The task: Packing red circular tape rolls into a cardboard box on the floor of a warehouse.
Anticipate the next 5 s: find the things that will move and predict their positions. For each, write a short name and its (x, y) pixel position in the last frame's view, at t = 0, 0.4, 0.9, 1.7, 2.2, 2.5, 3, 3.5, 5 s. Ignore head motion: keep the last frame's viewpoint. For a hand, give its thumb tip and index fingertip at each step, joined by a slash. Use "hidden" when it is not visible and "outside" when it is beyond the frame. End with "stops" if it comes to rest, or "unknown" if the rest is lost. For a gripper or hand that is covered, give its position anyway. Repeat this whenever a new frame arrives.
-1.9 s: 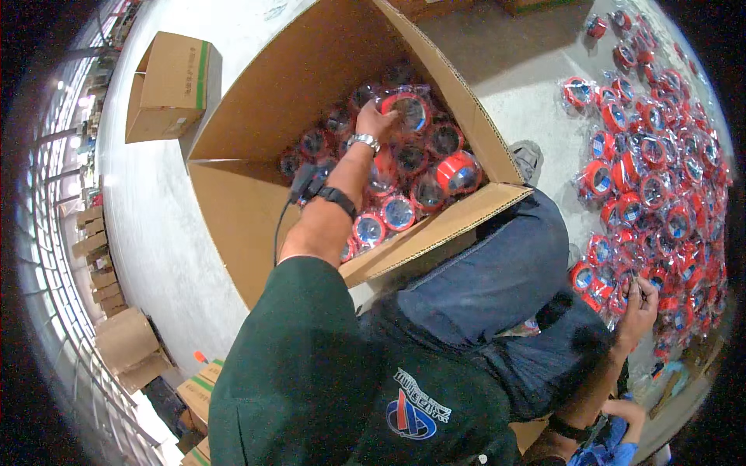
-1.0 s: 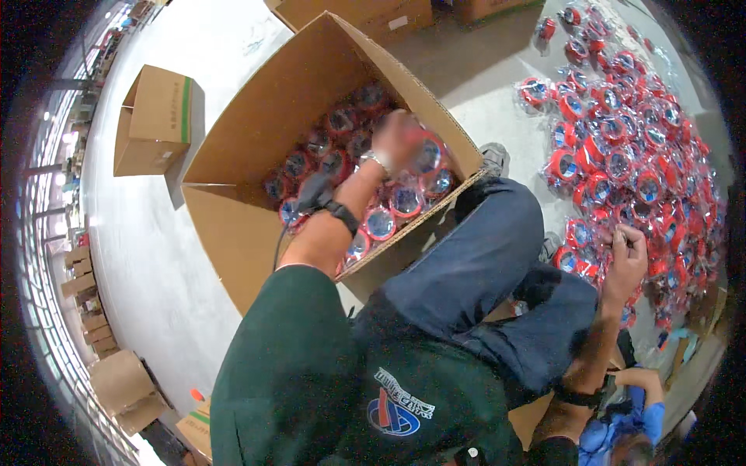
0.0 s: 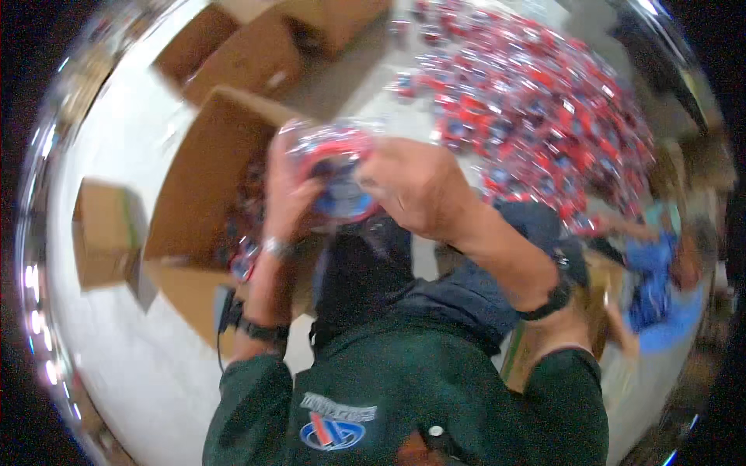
wrapped red tape roll stack: (338, 177) (431, 205) (257, 152) (341, 165) stops
wrapped red tape roll stack: hidden hidden (296, 195) (309, 198) (271, 159) (266, 140) (267, 154) (271, 124) (319, 164)
wrapped red tape roll: hidden (459, 128) (459, 128) (459, 128) (459, 128) (456, 126) (434, 180) (432, 233) (432, 233)
left hand: (320, 182)/(291, 124) (365, 210)/(348, 125) (254, 160)/(239, 141) (312, 210)/(302, 191) (253, 173)/(250, 168) (251, 152)/(248, 142) (267, 162)/(265, 159) (255, 135)/(253, 121) (313, 170)/(308, 174)
right hand: (377, 184)/(382, 182) (428, 218)/(421, 215) (575, 160)/(572, 156) (565, 169)/(565, 169) (513, 153)/(514, 157) (465, 135)/(468, 137) (437, 173)/(440, 174) (471, 132)/(473, 136) (550, 143)/(547, 144)

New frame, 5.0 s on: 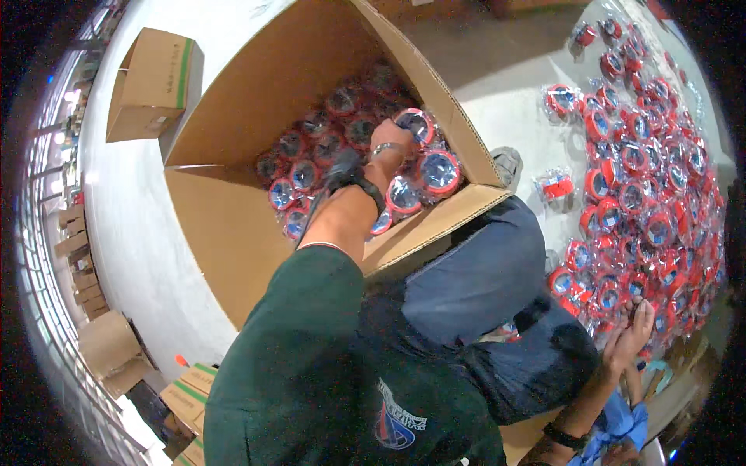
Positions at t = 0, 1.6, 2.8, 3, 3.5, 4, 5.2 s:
wrapped red tape roll: hidden hidden (570, 251) (563, 250) (559, 245) (600, 261) (469, 367)
wrapped red tape roll: hidden hidden (546, 278) (544, 274) (544, 275) (595, 271) hidden
left hand: (402, 132)/(393, 130) (340, 138)/(346, 143) (566, 249)/(554, 237) (553, 240)/(547, 236) (557, 238)/(550, 233) (603, 256)/(609, 234) (464, 367)/(499, 319)
right hand: (644, 304)/(641, 300) (643, 316)/(641, 308) (540, 292)/(538, 294) (547, 292)/(544, 293) (553, 287)/(550, 285) (596, 293)/(604, 284) (520, 418)/(523, 419)

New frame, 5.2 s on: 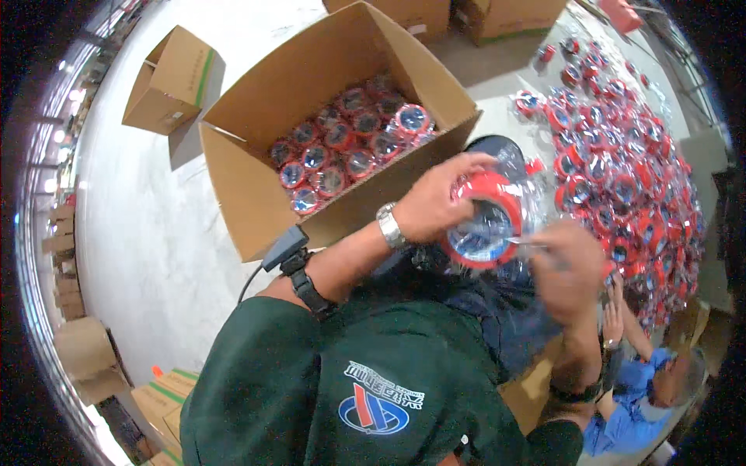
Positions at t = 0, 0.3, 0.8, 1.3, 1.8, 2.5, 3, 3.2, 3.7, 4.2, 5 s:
wrapped red tape roll: (475, 244) (475, 244) (475, 244) (475, 244) (462, 240) (472, 230) (539, 202) (600, 175) hidden hidden hidden
wrapped red tape roll: (534, 167) (534, 167) (534, 167) (534, 167) (534, 167) (491, 202) (541, 188) (599, 166) (519, 115) (467, 139) (344, 62)
wrapped red tape roll: (484, 219) (496, 267) (359, 84) hidden hidden hidden hidden hidden hidden hidden hidden
left hand: (479, 211)/(496, 168) (495, 258)/(538, 214) (354, 85)/(347, 84) (365, 71)/(358, 73) (575, 135)/(578, 118) (492, 197)/(487, 196) (542, 178)/(544, 181) (596, 163)/(603, 155) (506, 126)/(519, 88) (478, 179)/(524, 120) (345, 65)/(340, 56)
right hand: (544, 247)/(547, 241) (534, 244)/(536, 238) (577, 212)/(575, 215) (504, 236)/(503, 237) (463, 248)/(463, 251) (471, 237)/(470, 238) (542, 213)/(541, 211) (604, 191)/(603, 187) (543, 156)/(542, 152) (521, 160)/(511, 155) (627, 199)/(624, 194)

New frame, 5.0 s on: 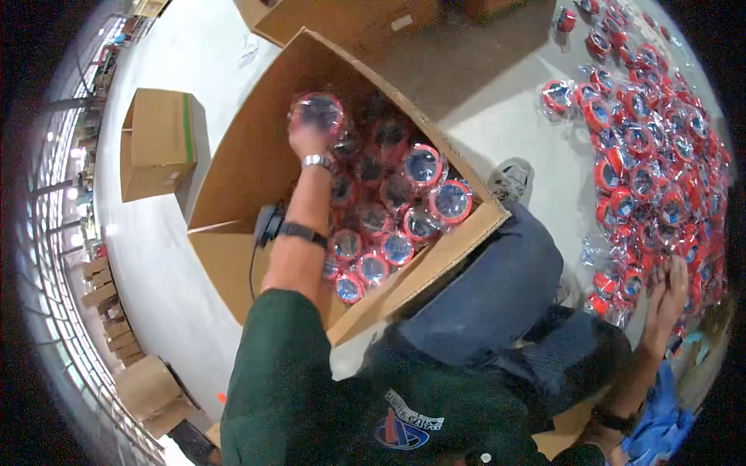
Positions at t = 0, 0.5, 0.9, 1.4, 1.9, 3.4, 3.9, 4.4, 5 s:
wrapped red tape roll: hidden (642, 176) (642, 176) (633, 197) (673, 220) (509, 388) (382, 246) hidden hidden
wrapped red tape roll: hidden hidden (658, 237) (659, 216) (680, 250) hidden hidden hidden hidden
left hand: (318, 124)/(309, 108) (334, 106)/(333, 100) (630, 134)/(639, 104) (633, 194)/(626, 179) (679, 216)/(677, 204) (486, 390)/(520, 359) (376, 265)/(374, 215) (413, 210)/(411, 208) (622, 190)/(621, 167)
right hand: (676, 269)/(675, 259) (650, 294)/(646, 295) (675, 222)/(676, 222) (658, 221)/(659, 219) (679, 272)/(678, 265) (625, 364)/(628, 356) (654, 325)/(652, 320) (635, 366)/(640, 357) (632, 235)/(630, 237)

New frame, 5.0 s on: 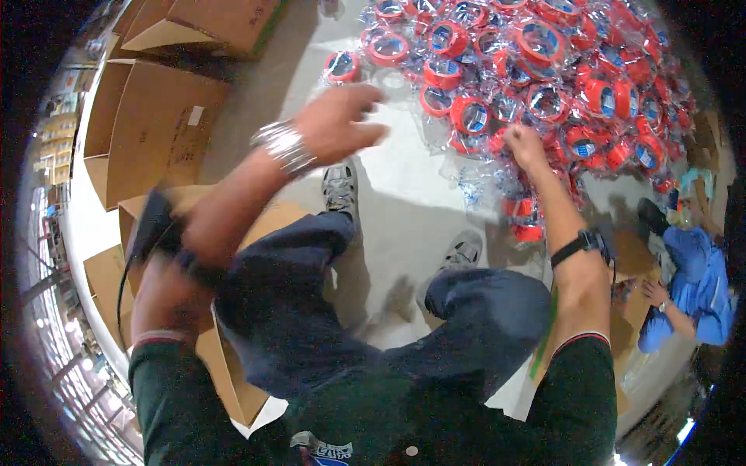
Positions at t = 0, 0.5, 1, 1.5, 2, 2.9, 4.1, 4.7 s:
wrapped red tape roll: (471, 115) (445, 138) (456, 212) (492, 138) (262, 359) (259, 393) hidden hidden
wrapped red tape roll: hidden hidden hidden hidden hidden hidden (559, 194) (530, 181)
wrapped red tape roll: hidden hidden hidden hidden hidden hidden (523, 217) (498, 205)
left hand: (371, 130)/(368, 101) (450, 141)/(440, 132) (463, 212)/(459, 205) (476, 169)/(471, 116) (261, 394)/(215, 334) (263, 396)/(209, 362) (167, 267)/(167, 265) (507, 184)/(489, 158)
right hand: (504, 138)/(505, 140) (462, 139)/(471, 143) (486, 221)/(485, 223) (563, 161)/(546, 143) (304, 337)/(275, 315) (274, 436)/(276, 426) (549, 242)/(548, 242) (542, 191)/(540, 191)

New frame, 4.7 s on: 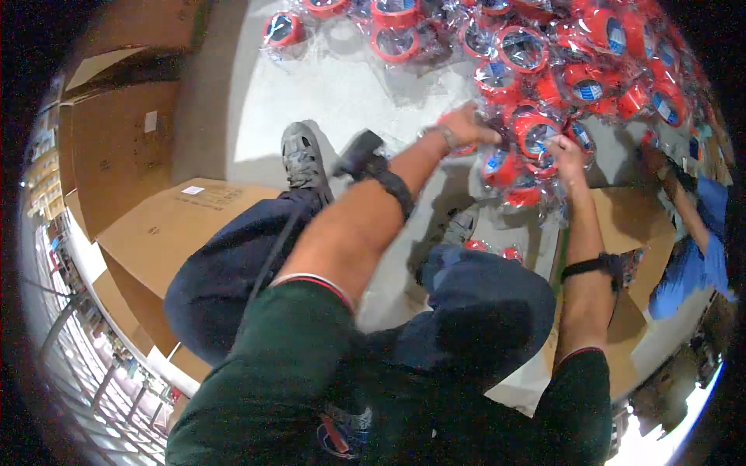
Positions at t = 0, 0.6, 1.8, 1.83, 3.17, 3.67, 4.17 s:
wrapped red tape roll: (539, 137) (468, 94) (440, 128) (418, 143) (207, 266) stops
wrapped red tape roll: (499, 167) (406, 216) stops
left hand: (507, 144)/(487, 111) (456, 113)/(453, 101) (388, 169)/(387, 121) (359, 188)/(353, 133) (221, 226)/(223, 226) (242, 203)/(250, 207) (260, 219)/(262, 221)
right hand: (553, 150)/(551, 150) (517, 158)/(512, 158) (567, 203)/(553, 179) (588, 288)/(579, 247) (675, 258)/(669, 236) (634, 223)/(634, 207) (610, 226)/(601, 225)

